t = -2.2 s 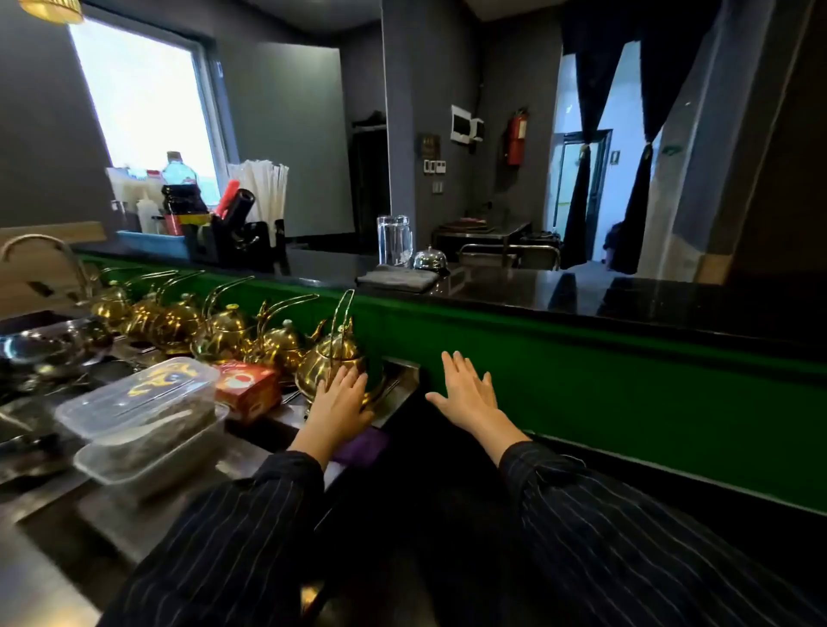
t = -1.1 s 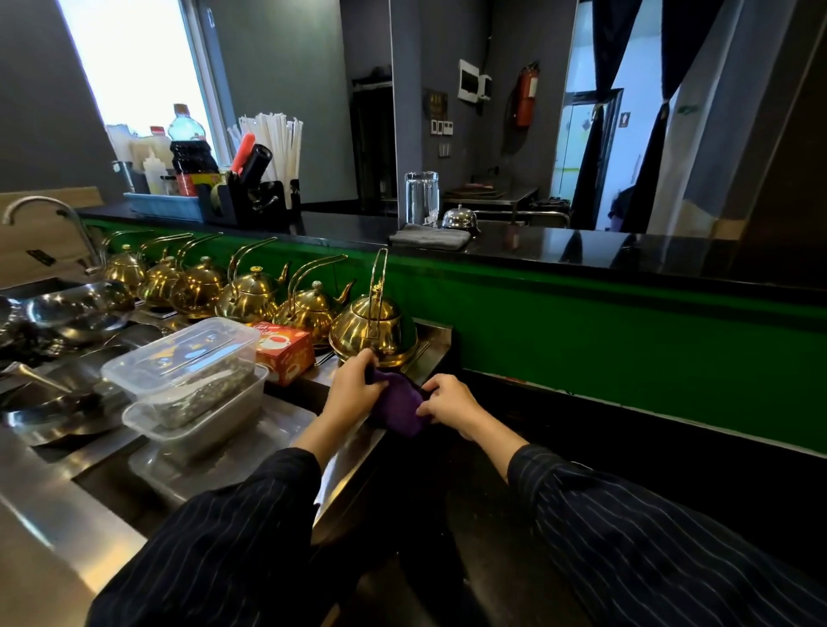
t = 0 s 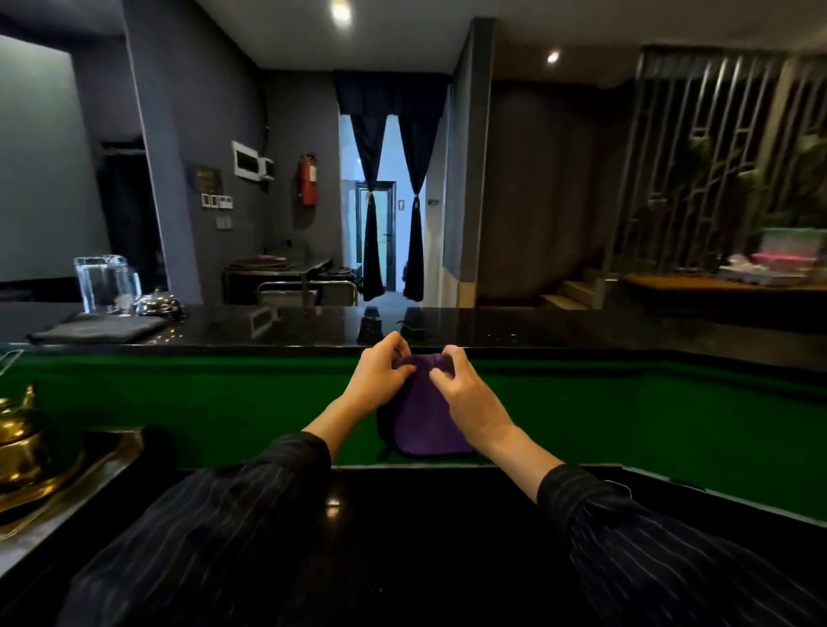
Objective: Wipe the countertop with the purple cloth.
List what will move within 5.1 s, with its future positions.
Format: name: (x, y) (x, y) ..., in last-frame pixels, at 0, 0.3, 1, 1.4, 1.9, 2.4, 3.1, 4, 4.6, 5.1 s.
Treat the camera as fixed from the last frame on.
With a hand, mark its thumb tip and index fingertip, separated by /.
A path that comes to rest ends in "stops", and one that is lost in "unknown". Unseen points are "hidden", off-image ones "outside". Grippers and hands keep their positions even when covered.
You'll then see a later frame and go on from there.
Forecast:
purple cloth: (424, 408) (469, 345) (496, 332) (462, 331) (458, 324) (409, 318) (414, 320) (352, 307) (342, 319) (354, 319)
left hand: (412, 370)/(407, 360) (447, 323)/(456, 313) (383, 321)/(381, 328) (373, 321)/(384, 324) (369, 323)/(381, 320) (358, 324)/(369, 323) (299, 329)/(297, 320) (291, 327)/(297, 323) (286, 329)/(290, 325) (282, 326)/(289, 324)
right hand: (446, 394)/(442, 385) (499, 348)/(491, 334) (447, 322)/(482, 316) (418, 314)/(452, 317) (412, 317)/(449, 310) (391, 318)/(395, 310) (385, 315)/(405, 305) (348, 292)/(346, 294) (304, 321)/(307, 313) (307, 324)/(315, 317)

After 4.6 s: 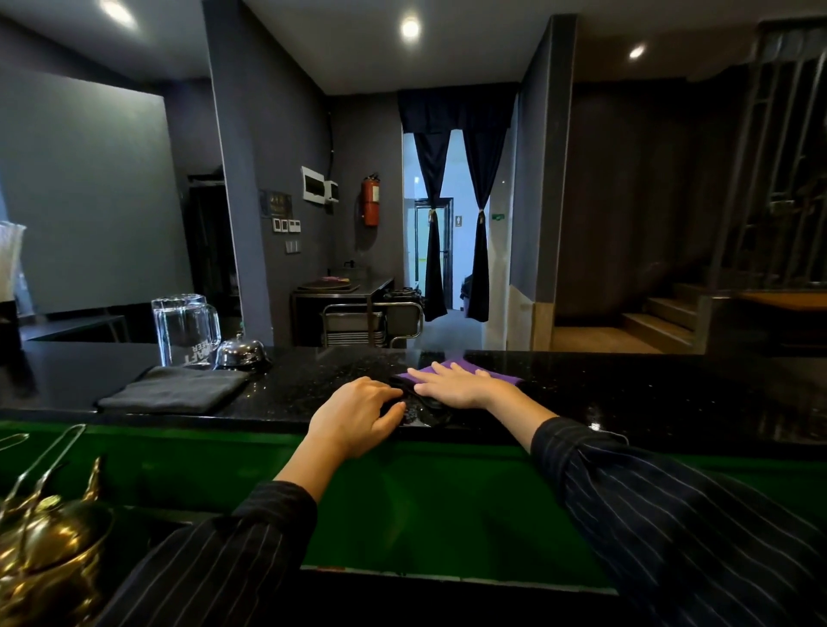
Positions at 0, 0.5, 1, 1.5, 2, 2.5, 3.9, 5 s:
purple cloth: (460, 376) (478, 377) (512, 386) (482, 393) (638, 422) (574, 379) (478, 370) (386, 377)
left hand: (405, 403)/(402, 390) (402, 400)/(400, 389) (400, 395)/(402, 387) (392, 394)/(395, 390) (412, 430)/(401, 399) (414, 422)/(402, 395) (334, 422)/(336, 382) (292, 472)/(304, 382)
right hand: (416, 382)/(414, 367) (420, 387)/(424, 373) (453, 393)/(480, 363) (429, 394)/(438, 375) (571, 406)/(574, 388) (517, 376)/(530, 362) (424, 367)/(442, 356) (332, 378)/(341, 364)

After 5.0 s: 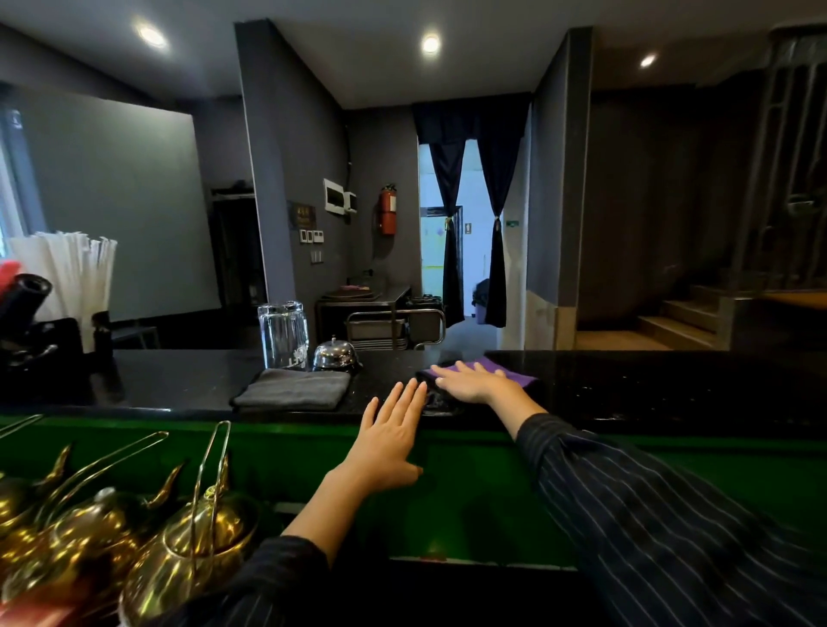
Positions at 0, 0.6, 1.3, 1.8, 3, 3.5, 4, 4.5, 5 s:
purple cloth: (482, 376) (465, 377) (487, 379) (447, 367) (466, 398) (700, 408) (807, 384) (786, 377) outside
left hand: (418, 465)/(422, 380) (415, 467)/(415, 389) (420, 469)/(414, 384) (420, 468)/(416, 378) (406, 482)/(408, 395) (602, 450)/(561, 395) (734, 390)/(707, 373) (719, 389)/(708, 378) (734, 392)/(715, 379)
right hand: (434, 378)/(433, 365) (432, 390)/(423, 376) (441, 386)/(433, 374) (399, 378)/(400, 367) (418, 401)/(412, 388) (639, 399)/(619, 383) (754, 382)/(728, 370) (742, 376)/(719, 362) (826, 377)/(807, 366)

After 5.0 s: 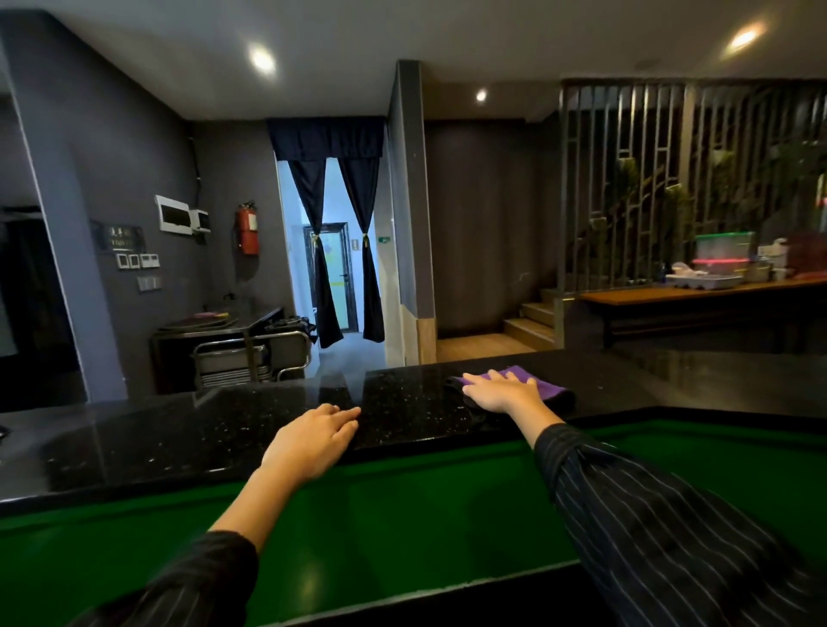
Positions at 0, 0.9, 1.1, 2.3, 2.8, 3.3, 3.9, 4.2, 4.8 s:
purple cloth: (517, 387) (513, 386) (505, 386) (383, 378) (452, 372) (439, 394) (345, 404) (303, 408) (319, 381)
left hand: (355, 416)/(361, 401) (357, 418)/(364, 403) (362, 418)/(373, 398) (351, 421)/(352, 398) (353, 421)/(353, 400) (350, 422)/(346, 423) (264, 463)/(271, 427) (195, 447)/(211, 427) (206, 441)/(227, 417)
right hand: (466, 384)/(469, 374) (462, 388)/(488, 371) (453, 387)/(484, 370) (340, 392)/(356, 374) (410, 375)/(427, 364) (395, 403)/(404, 387) (290, 416)/(330, 389) (254, 421)/(279, 401) (275, 385)/(308, 373)

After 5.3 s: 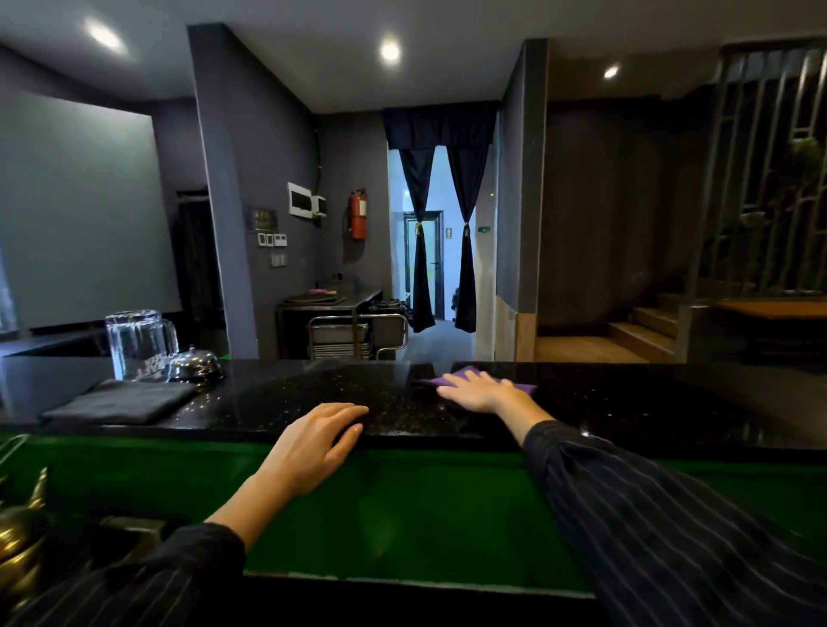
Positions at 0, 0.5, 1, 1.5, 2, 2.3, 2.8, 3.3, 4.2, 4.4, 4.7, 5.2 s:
purple cloth: (478, 384) (513, 409) (372, 398) (405, 382) (334, 380) (280, 400) (247, 427) (245, 443) (203, 490) (184, 511) (148, 547) (102, 576)
left hand: (361, 427)/(369, 404) (334, 481)/(342, 418) (240, 470)/(255, 408) (223, 476)/(245, 412) (225, 487)/(236, 396) (190, 476)/(199, 394) (175, 469)/(185, 438) (196, 442)/(188, 451) (137, 480)/(152, 457) (104, 491)/(125, 478) (71, 498)/(107, 492) (34, 517)/(48, 527)
right hand: (438, 389)/(448, 375) (455, 417)/(498, 391) (310, 402)/(355, 382) (354, 382)/(380, 371) (277, 384)/(308, 369) (208, 415)/(234, 393) (220, 482)/(222, 409) (194, 476)/(228, 417) (196, 482)/(201, 434) (171, 498)/(172, 474) (110, 534)/(99, 516) (89, 538)/(76, 535)

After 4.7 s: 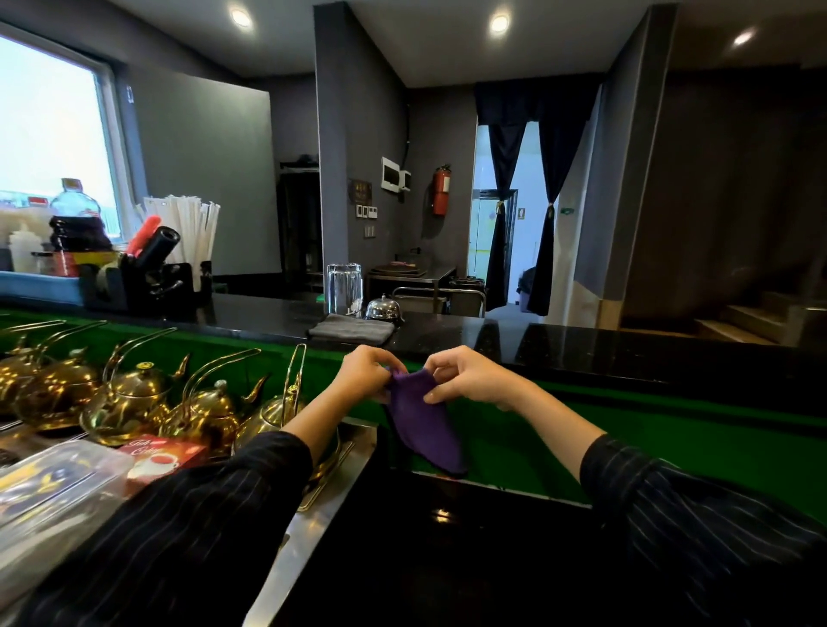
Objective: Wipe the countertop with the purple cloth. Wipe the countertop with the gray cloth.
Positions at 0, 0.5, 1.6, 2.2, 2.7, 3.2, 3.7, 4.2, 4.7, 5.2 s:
purple cloth: (424, 419) (400, 431) (301, 527) (303, 525) (303, 525) (303, 525) hidden hidden hidden hidden
gray cloth: (351, 330) (351, 330) (351, 330) (351, 330) (358, 330) (377, 329) (526, 329) (794, 362) outside outside
left hand: (383, 378)/(405, 377) (377, 383)/(382, 391) (294, 552)/(288, 529) (353, 417)/(353, 405) (344, 353)/(351, 319) (348, 344)/(360, 335) (499, 314)/(489, 302) (766, 340)/(756, 329) outside (795, 367)/(794, 364)
right hand: (427, 400)/(420, 387) (406, 402)/(407, 397) (320, 510)/(318, 473) (364, 414)/(341, 402) (365, 356)/(364, 323) (402, 318)/(397, 324) (576, 303)/(576, 300) outside outside outside/(803, 363)

